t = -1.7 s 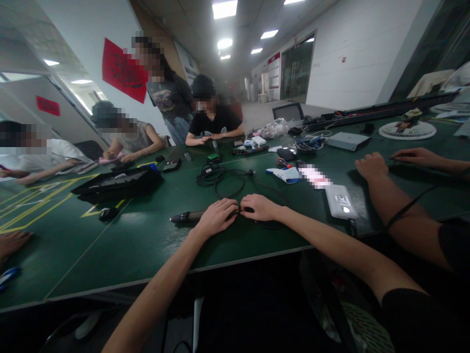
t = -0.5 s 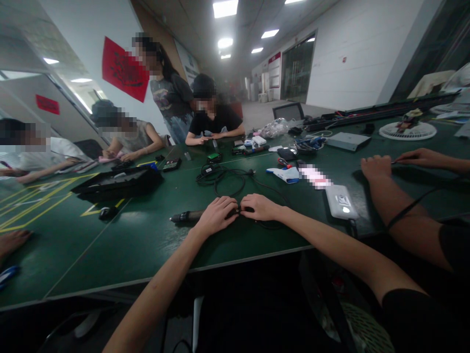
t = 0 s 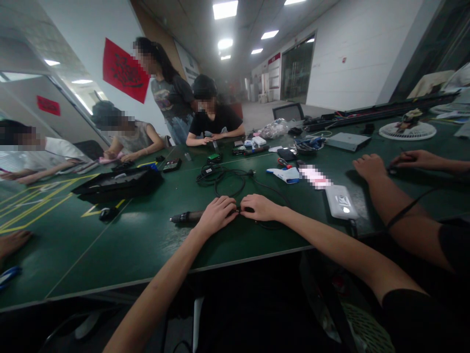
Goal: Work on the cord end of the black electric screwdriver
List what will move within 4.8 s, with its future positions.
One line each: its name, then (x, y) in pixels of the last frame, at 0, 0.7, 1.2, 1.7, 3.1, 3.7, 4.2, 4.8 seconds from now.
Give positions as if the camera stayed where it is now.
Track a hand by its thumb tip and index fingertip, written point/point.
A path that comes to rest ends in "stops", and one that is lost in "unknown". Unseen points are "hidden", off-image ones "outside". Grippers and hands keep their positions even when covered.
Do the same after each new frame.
black corded electric screwdriver: (199, 215) (199, 215) (199, 215) (199, 216) (199, 216) (167, 222) (164, 221) (161, 221)
left hand: (236, 213)/(237, 210) (237, 214)/(238, 210) (236, 213)/(237, 210) (236, 214)/(238, 210) (236, 213)/(238, 211) (206, 205)/(208, 203) unknown
right hand: (243, 213)/(244, 212) (243, 213)/(244, 212) (243, 213)/(244, 212) (243, 213)/(244, 212) (243, 213)/(242, 213) (245, 204)/(238, 197) (248, 202)/(240, 197) (246, 204)/(240, 202)

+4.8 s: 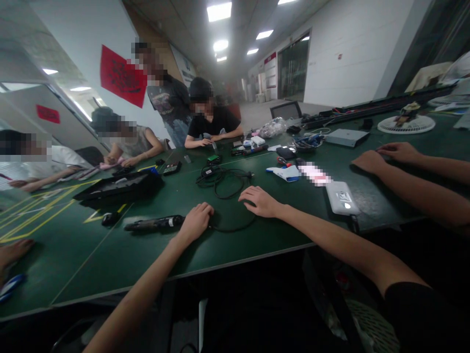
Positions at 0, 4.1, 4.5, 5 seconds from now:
black corded electric screwdriver: (162, 224) (194, 211) (199, 211) (204, 223)
left hand: (208, 213)/(212, 214) (228, 203)/(230, 194) (234, 210)/(234, 204) (242, 229)/(240, 223)
right hand: (246, 203)/(240, 202) (245, 212)/(242, 210) (246, 214)/(248, 214) (250, 230)/(250, 232)

